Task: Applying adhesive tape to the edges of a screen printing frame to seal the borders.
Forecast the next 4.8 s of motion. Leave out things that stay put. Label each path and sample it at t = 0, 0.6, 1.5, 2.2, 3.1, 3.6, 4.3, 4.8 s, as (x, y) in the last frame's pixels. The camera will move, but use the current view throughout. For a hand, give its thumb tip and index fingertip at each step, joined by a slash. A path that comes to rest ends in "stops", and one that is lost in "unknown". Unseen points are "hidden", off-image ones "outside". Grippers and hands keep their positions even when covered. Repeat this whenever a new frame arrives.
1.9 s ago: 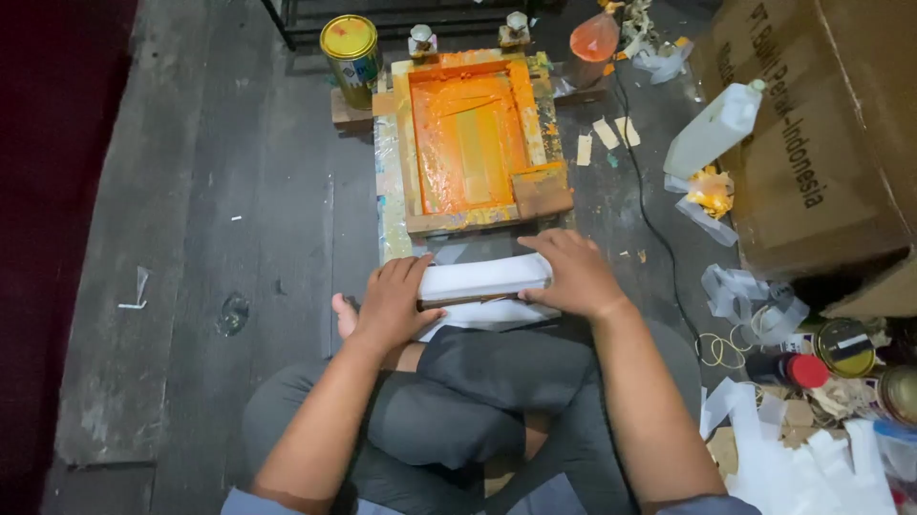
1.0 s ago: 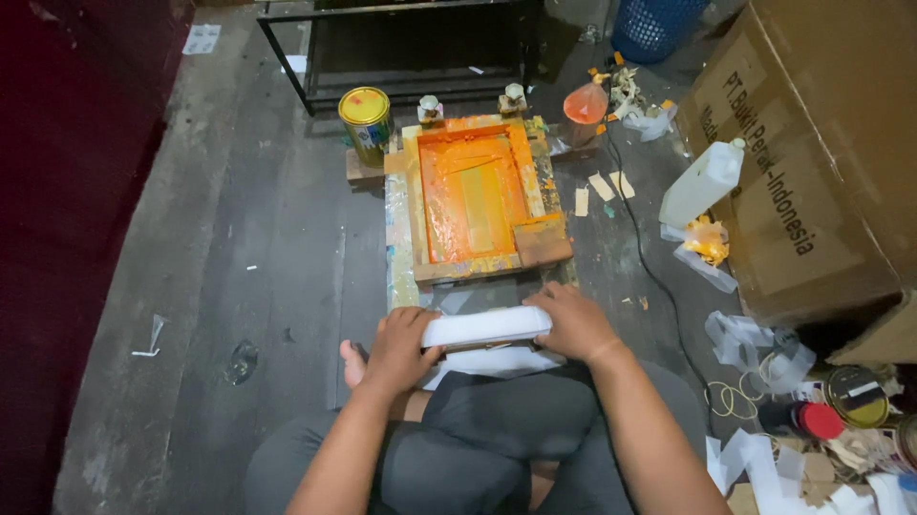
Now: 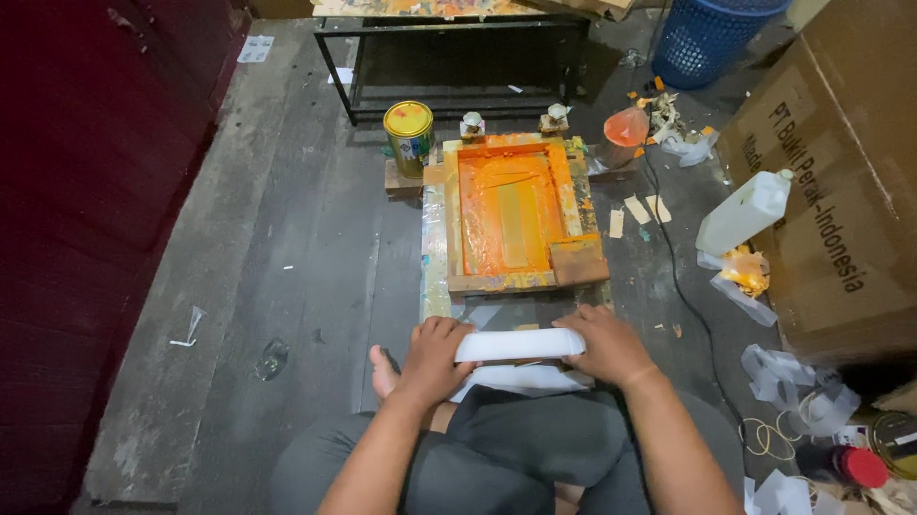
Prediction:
translucent white strip: hidden hidden hidden hidden (511, 334) (503, 323) (495, 282) (491, 293)
left hand: (476, 363)/(474, 331) (477, 363)/(475, 332) (488, 371)/(478, 329) (484, 363)/(480, 334) (487, 356)/(483, 327) (498, 350)/(493, 304) (473, 357)/(470, 340) (475, 345)/(475, 338)
right hand: (567, 359)/(559, 326) (565, 363)/(558, 326) (554, 285)/(599, 236) (568, 286)/(591, 241) (544, 335)/(541, 328) (533, 321)/(532, 319) (499, 309)/(500, 304) (490, 327)/(491, 308)

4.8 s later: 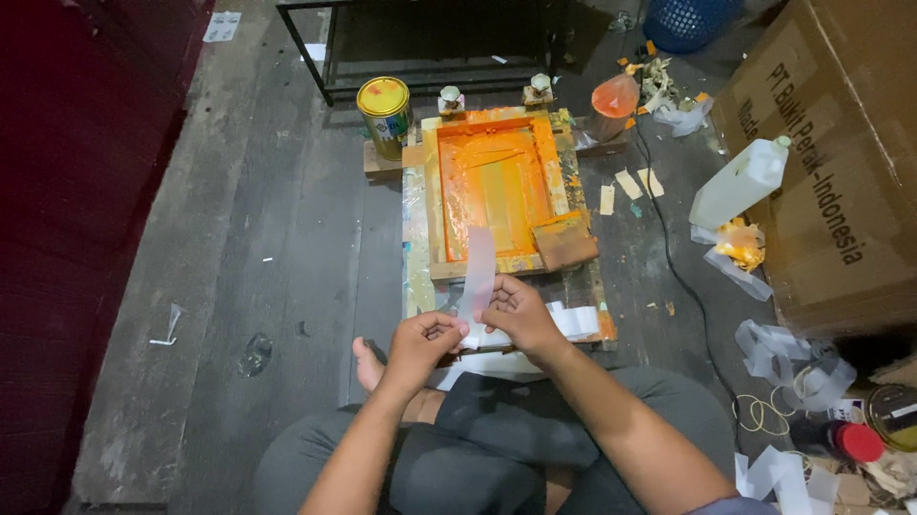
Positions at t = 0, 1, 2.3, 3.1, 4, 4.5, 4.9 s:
translucent white strip: (477, 280) (506, 278) (507, 282) (500, 270) (498, 269) (500, 278) (479, 289)
left hand: (462, 334)/(462, 328) (456, 340)/(457, 334) (461, 335)/(464, 315) (454, 332)/(457, 313) (456, 333)/(458, 311) (453, 339)/(459, 316) (449, 335)/(450, 307)
right hand: (477, 316)/(477, 296) (545, 252)/(546, 247) (542, 254)/(545, 238) (498, 281)/(500, 264) (499, 283)/(505, 262) (534, 256)/(540, 230) (545, 279)/(535, 234)

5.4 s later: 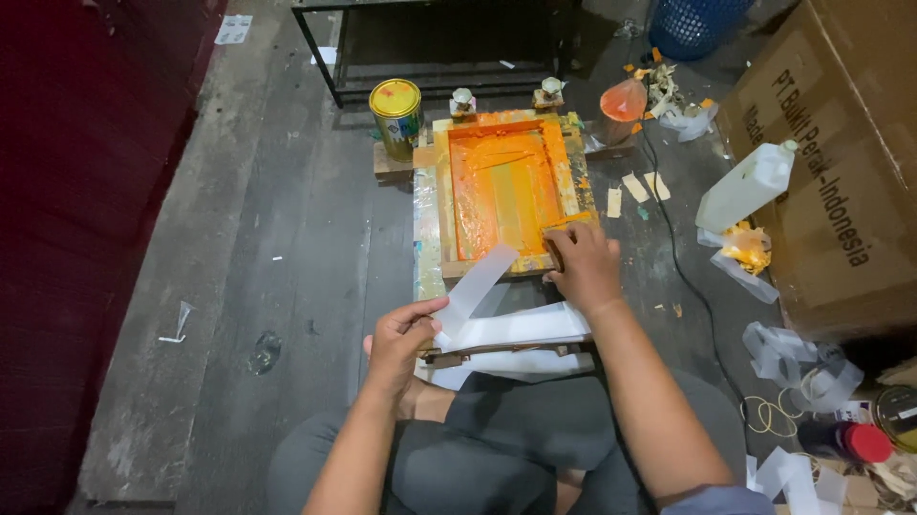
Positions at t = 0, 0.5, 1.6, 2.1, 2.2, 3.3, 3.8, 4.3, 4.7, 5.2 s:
wooden screen printing frame with orange ink: (504, 195) (505, 189) (493, 127) (490, 127) (490, 128) (488, 133) (489, 134) (493, 141) (497, 175) (497, 193)
wooden squeegee: (569, 232) (573, 222) hidden hidden hidden hidden hidden hidden (586, 191) (570, 220)
translucent white strip: (471, 290) (389, 267) (466, 281) (529, 203) (528, 202) (514, 209) (510, 209) (502, 217) (506, 257) hidden
left hand: (440, 327)/(440, 302) (375, 319)/(366, 291) (448, 321)/(454, 297) (512, 243)/(517, 217) (511, 246)/(515, 221) (518, 273)/(518, 250) (523, 272)/(519, 249) (519, 270)/(522, 245) (450, 314)/(448, 281) (438, 294)/(426, 267)
right hand: (554, 276)/(547, 238) (554, 264)/(553, 236) (560, 138)/(559, 112) (556, 147)/(553, 118) (554, 150)/(553, 120) (550, 154)/(549, 131) (550, 156)/(550, 132) (550, 175)/(551, 150) (545, 241)/(544, 216) (541, 269)/(533, 241)

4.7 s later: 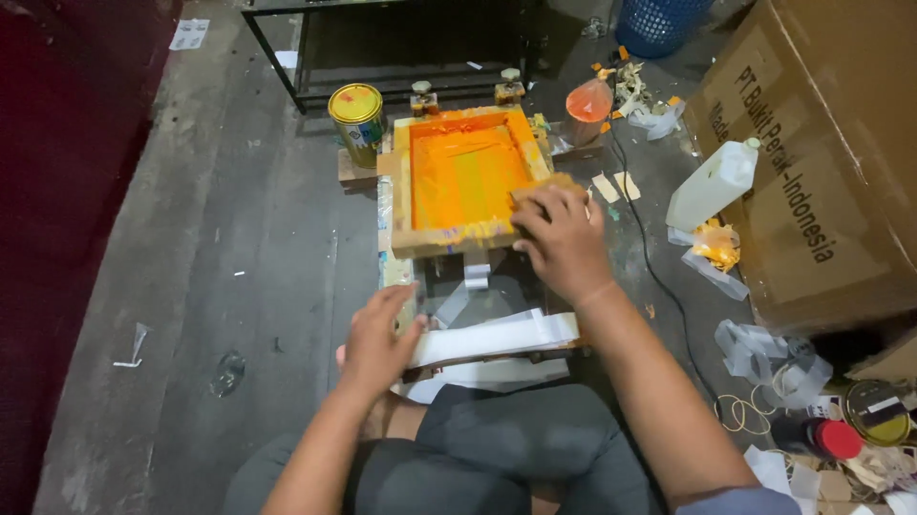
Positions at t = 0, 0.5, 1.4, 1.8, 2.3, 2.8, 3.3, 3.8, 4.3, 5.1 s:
wooden screen printing frame with orange ink: (467, 179) (470, 197) stops
wooden squeegee: (547, 195) (537, 225) (534, 215) (525, 198) (462, 173) (467, 215) (466, 213) (464, 186) (473, 245) (466, 197)
left hand: (420, 322)/(417, 288) (409, 301)/(397, 274) (412, 284)/(398, 275) (410, 281)/(403, 277) (403, 278)/(402, 279) stops
right hand: (515, 245)/(513, 220) (514, 273)/(506, 245) (530, 235)/(509, 210) (524, 208)/(525, 198) (457, 182)/(453, 169) (469, 218)/(468, 210) (472, 211)/(465, 205) (460, 193)/(455, 183) (476, 249)/(471, 245) (464, 203)/(459, 195)

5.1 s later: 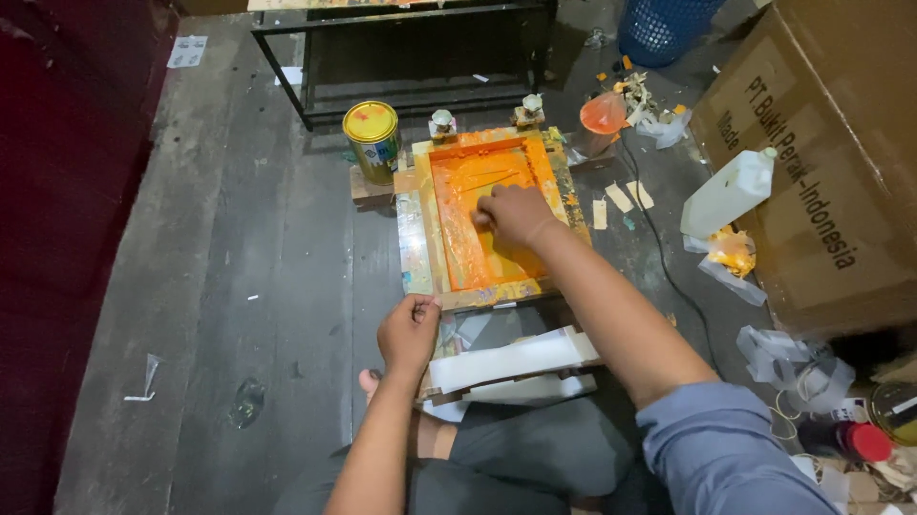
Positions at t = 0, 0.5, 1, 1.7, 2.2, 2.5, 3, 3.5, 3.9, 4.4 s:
wooden squeegee: (493, 217) (502, 246) (490, 207) (499, 234) (491, 202) (504, 241) (499, 201) (495, 219) (523, 271) (564, 251)
left hand: (435, 306)/(433, 307) (436, 305)/(433, 307) (437, 305)/(434, 306) (435, 305)/(433, 306) (436, 305)/(434, 307) (435, 305)/(433, 307) (437, 305)/(436, 307) (436, 305)/(435, 306) (436, 304)/(435, 306) (450, 325)/(434, 307)
right hand: (491, 225)/(485, 215) (505, 253)/(501, 250) (496, 228)/(482, 202) (510, 237)/(498, 236) (497, 217)/(486, 205) (512, 252)/(504, 242) (502, 212)/(490, 194) (490, 227)/(486, 217) (539, 280)/(517, 262) (578, 266)/(558, 249)

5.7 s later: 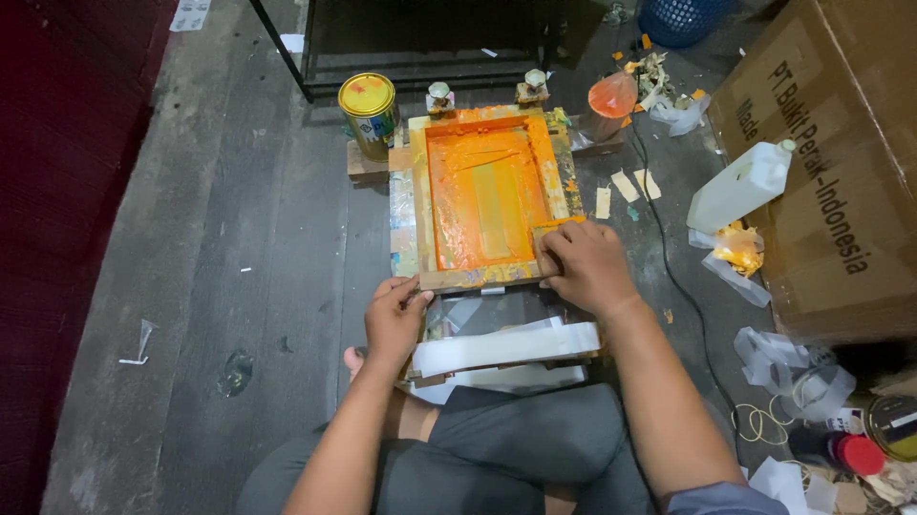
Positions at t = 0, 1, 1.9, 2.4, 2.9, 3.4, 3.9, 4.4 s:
wooden screen printing frame with orange ink: (483, 199) (478, 167) (484, 166) stops
wooden squeegee: (555, 243) (567, 180) stops
translucent white strip: hidden (490, 257) (489, 254) (488, 247) (485, 246) (486, 246) (477, 260) (472, 261)
left hand: (429, 295)/(417, 277) (462, 311)/(448, 302) (487, 283)/(454, 268) (500, 264)/(463, 263) (486, 272)/(452, 258) (478, 273)/(464, 270) (458, 287)/(441, 276) (448, 287)/(442, 278)
right hand: (549, 283)/(547, 250) (544, 223)/(557, 187) stops

